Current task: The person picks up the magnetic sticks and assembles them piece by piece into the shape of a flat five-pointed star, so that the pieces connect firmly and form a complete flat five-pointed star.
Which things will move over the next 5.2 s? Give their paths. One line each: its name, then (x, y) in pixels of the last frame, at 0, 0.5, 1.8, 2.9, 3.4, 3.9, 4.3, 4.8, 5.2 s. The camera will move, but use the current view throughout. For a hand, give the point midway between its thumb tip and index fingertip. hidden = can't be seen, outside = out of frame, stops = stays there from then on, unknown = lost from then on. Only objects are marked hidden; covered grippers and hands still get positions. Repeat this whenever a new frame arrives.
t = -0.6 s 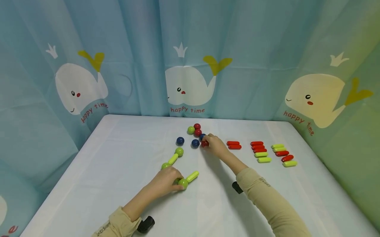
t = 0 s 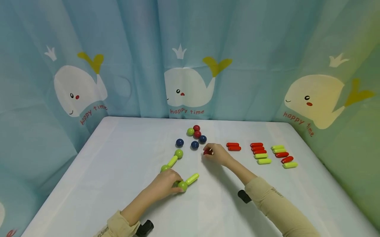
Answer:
green magnetic ball: (183, 186) (183, 186) (166, 188) hidden hidden hidden hidden hidden hidden
green magnetic stick: (192, 179) (192, 179) (179, 187) stops
red magnetic ball: (207, 153) (202, 166) (191, 186) stops
red magnetic stick: (235, 149) (235, 149) (235, 149) (235, 149) (234, 149) (230, 151) (225, 152) (218, 161) (209, 169)
left hand: (191, 188) (191, 187) (174, 187) (196, 183) (197, 186) stops
right hand: (212, 153) (207, 165) (215, 166) (242, 147) (241, 150) (235, 150) (230, 153) (223, 157) (216, 165)

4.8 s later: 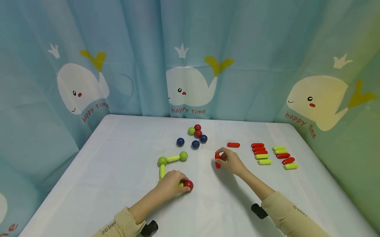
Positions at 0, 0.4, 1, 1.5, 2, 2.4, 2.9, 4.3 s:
red magnetic stick: (218, 161) (209, 168) (197, 174) (194, 175) stops
right hand: (223, 157) (216, 165) (205, 171) (203, 171) (202, 171) (211, 163) (210, 140) (204, 133)

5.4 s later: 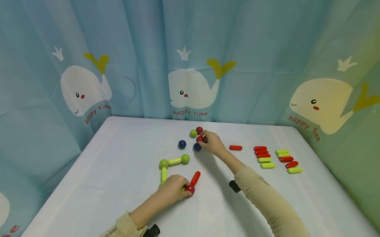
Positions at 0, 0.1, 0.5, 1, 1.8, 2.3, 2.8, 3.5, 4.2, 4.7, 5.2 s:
green magnetic ball: (164, 165) (164, 165) (164, 165) (164, 165) (164, 165) (164, 165) (165, 164) (165, 165) (170, 164) stops
green magnetic stick: (164, 174) (164, 174) (164, 174) (164, 174) (164, 174) (164, 174) (164, 174) (165, 175) (170, 175) stops
green magnetic ball: hidden hidden hidden hidden hidden hidden (164, 187) (166, 188) (171, 187) stops
red magnetic ball: (190, 190) (190, 190) (190, 190) (190, 190) (191, 190) (191, 190) (190, 190) (192, 189) (197, 189) stops
red magnetic stick: (195, 178) (195, 178) (195, 178) (195, 178) (195, 178) (195, 178) (195, 178) (198, 179) (202, 178) stops
red magnetic ball: (200, 140) (200, 142) (201, 156) (202, 167) (202, 170) (203, 170) (203, 170) (203, 170) (207, 169) stops
red magnetic stick: (236, 147) (236, 147) (236, 147) (236, 147) (236, 147) (236, 147) (236, 147) (234, 148) (220, 149) (209, 150) (204, 155)
left hand: (197, 192) (197, 192) (198, 192) (198, 192) (198, 192) (196, 185) (173, 162) (173, 164) (177, 164) stops
right hand: (207, 140) (207, 142) (208, 155) (209, 166) (209, 169) (213, 165) (236, 148) (241, 149) (227, 151) (215, 152) (210, 154)

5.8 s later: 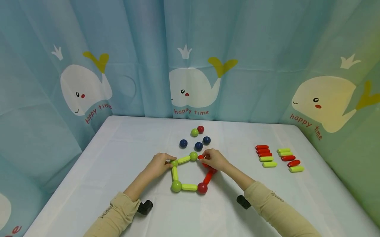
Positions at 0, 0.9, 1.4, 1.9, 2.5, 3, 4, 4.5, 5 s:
red magnetic ball: (202, 188) (202, 188) (203, 188) (204, 190) (202, 190) (200, 190) (200, 191) (199, 190) (196, 193)
left hand: (182, 162) (183, 163) (184, 172) (185, 172) (187, 174) (185, 175) (208, 193) (209, 193) (206, 195)
right hand: (208, 160) (209, 160) (214, 165) (214, 166) (213, 167) (218, 164) (269, 160) (276, 156) (272, 155)

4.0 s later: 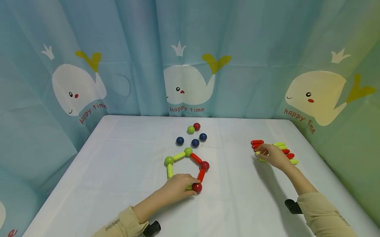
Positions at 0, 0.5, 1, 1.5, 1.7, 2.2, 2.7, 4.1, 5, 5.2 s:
green magnetic ball: (188, 152) (188, 152) (189, 153) (188, 152) (188, 152) (188, 152) (186, 152) (181, 149) stops
red magnetic ball: (205, 166) (205, 166) (204, 168) (204, 167) (204, 167) (204, 166) (203, 164) (199, 160) stops
red magnetic stick: (258, 149) (258, 149) (259, 149) (258, 147) (258, 147) (252, 147) (231, 151) (205, 177) stops
right hand: (265, 155) (271, 151) (267, 150) (265, 151) (264, 151) (258, 149) (239, 153) (211, 179) (231, 162) (239, 157)

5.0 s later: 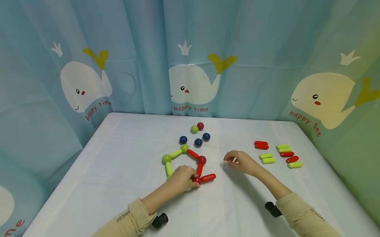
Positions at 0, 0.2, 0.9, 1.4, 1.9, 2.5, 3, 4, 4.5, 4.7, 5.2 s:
red magnetic stick: (262, 147) (262, 147) (260, 146) (260, 147) (257, 147) (238, 151) (219, 160) (207, 164) stops
right hand: (234, 163) (242, 158) (268, 146) (269, 148) (264, 149) (247, 152) (226, 162) (213, 164) (214, 140) (213, 132) (208, 126)

